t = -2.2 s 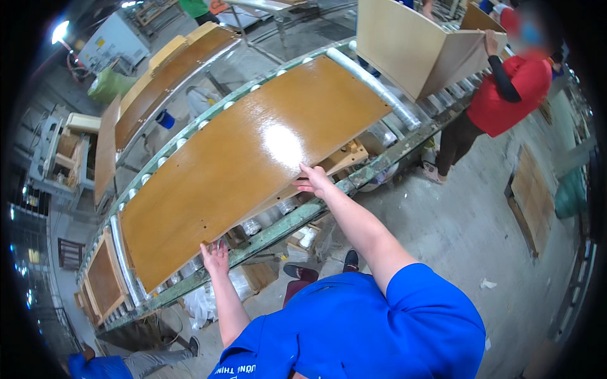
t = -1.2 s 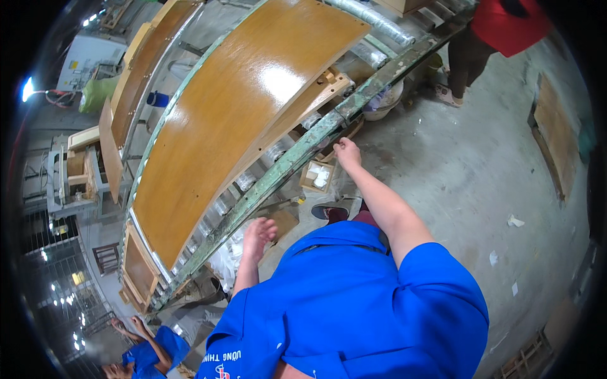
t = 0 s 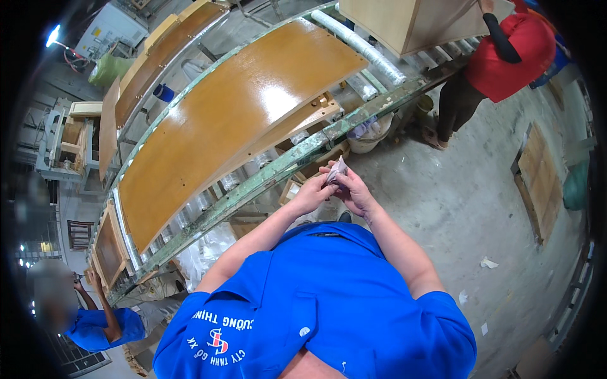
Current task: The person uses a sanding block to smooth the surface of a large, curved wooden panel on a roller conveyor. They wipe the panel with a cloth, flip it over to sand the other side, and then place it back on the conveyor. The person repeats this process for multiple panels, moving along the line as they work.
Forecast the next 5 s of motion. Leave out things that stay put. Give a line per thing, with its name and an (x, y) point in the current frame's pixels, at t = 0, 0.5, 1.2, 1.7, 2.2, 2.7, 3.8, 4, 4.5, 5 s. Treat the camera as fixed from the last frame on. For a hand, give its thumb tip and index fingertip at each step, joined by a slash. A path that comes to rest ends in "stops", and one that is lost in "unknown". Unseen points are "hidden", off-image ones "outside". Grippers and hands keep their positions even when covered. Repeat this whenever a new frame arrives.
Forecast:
glossy golden-brown wooden panel: (232, 118) (232, 118) (236, 115) (223, 143) (250, 175) (261, 210) (262, 213) (254, 210) (250, 214) (254, 220)
light wooden panel with two battens: (303, 117) (303, 117) (303, 117) (303, 117) (303, 117) (303, 117) (303, 117) (303, 117) (303, 117) (188, 147)
small crumpled whitish cloth: (337, 171) (305, 161) (380, 50) (334, 36) (396, 67) (427, 110) (408, 117) (388, 107) (379, 110) (327, 61)
left hand: (337, 186)/(339, 183) (294, 180)/(298, 171) (202, 185)/(209, 188) (189, 192)/(193, 188) (218, 235)/(222, 226) (228, 275)/(230, 264) (218, 283)/(225, 273) (213, 283)/(219, 272) (218, 283)/(223, 270) (231, 274)/(240, 259)
right hand: (340, 172)/(332, 162) (303, 161)/(294, 159) (365, 50)/(366, 50) (328, 37)/(329, 36) (385, 68)/(387, 66) (415, 112)/(414, 107) (401, 122)/(401, 117) (382, 114)/(382, 106) (373, 116)/(373, 109) (321, 62)/(321, 61)

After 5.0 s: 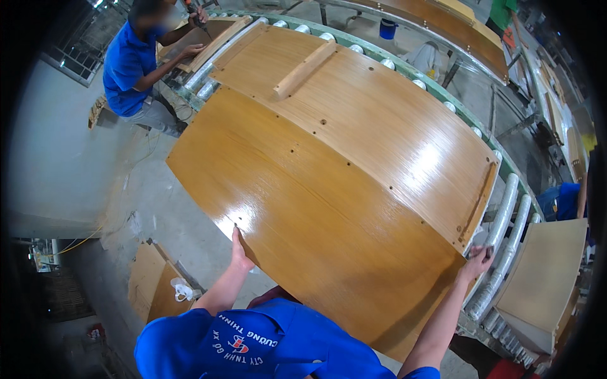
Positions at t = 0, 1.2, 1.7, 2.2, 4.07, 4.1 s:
glossy golden-brown wooden panel: (303, 218) (334, 177) (368, 208) stops
light wooden panel with two battens: (360, 118) (386, 90) (400, 103) stops
small crumpled whitish cloth: (487, 253) (489, 204) (473, 263) (453, 251) (442, 254) (449, 256)
left hand: (235, 227)/(256, 224) (264, 191)/(277, 195) (344, 251)/(340, 250) (440, 263)/(436, 253) (408, 238)/(401, 240) (409, 232)/(403, 230)
right hand: (486, 248)/(487, 245) (487, 197)/(491, 197) (487, 267)/(474, 250) (467, 256)/(459, 235) (442, 249)/(443, 243) (449, 253)/(450, 247)

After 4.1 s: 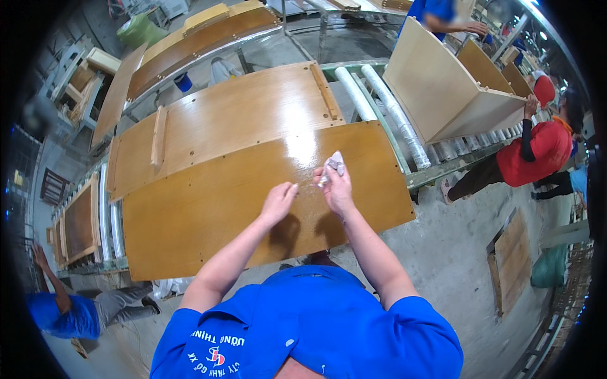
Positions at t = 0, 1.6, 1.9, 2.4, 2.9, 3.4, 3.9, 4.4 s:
small crumpled whitish cloth: (333, 166) (317, 68) (316, 68) (324, 89) (333, 109) (354, 113) (367, 147) (365, 164)
right hand: (330, 164)/(327, 161) (317, 66)/(318, 69) (316, 69)/(319, 73) (323, 88)/(327, 93) (332, 108)/(337, 113) (358, 111)/(351, 111) (373, 141)/(362, 140) (367, 155)/(358, 161)

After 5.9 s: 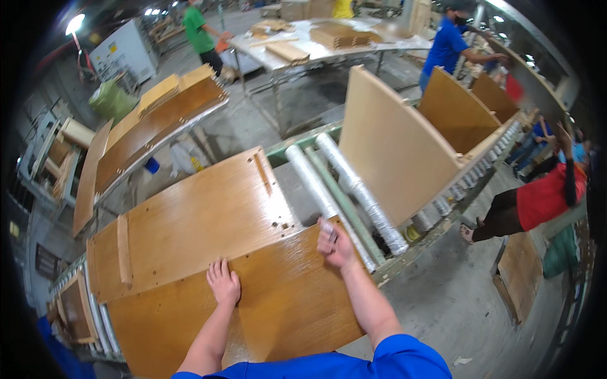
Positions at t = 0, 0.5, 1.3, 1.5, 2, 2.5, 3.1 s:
small crumpled whitish cloth: (327, 227) (281, 153) (263, 144) (263, 144) (268, 153) (278, 174) (279, 182)
right hand: (335, 223)/(321, 222) (282, 146)/(280, 152) (261, 141)/(268, 144) (261, 141)/(268, 145) (265, 149)/(273, 153) (275, 171)/(284, 176) (278, 179)/(287, 184)

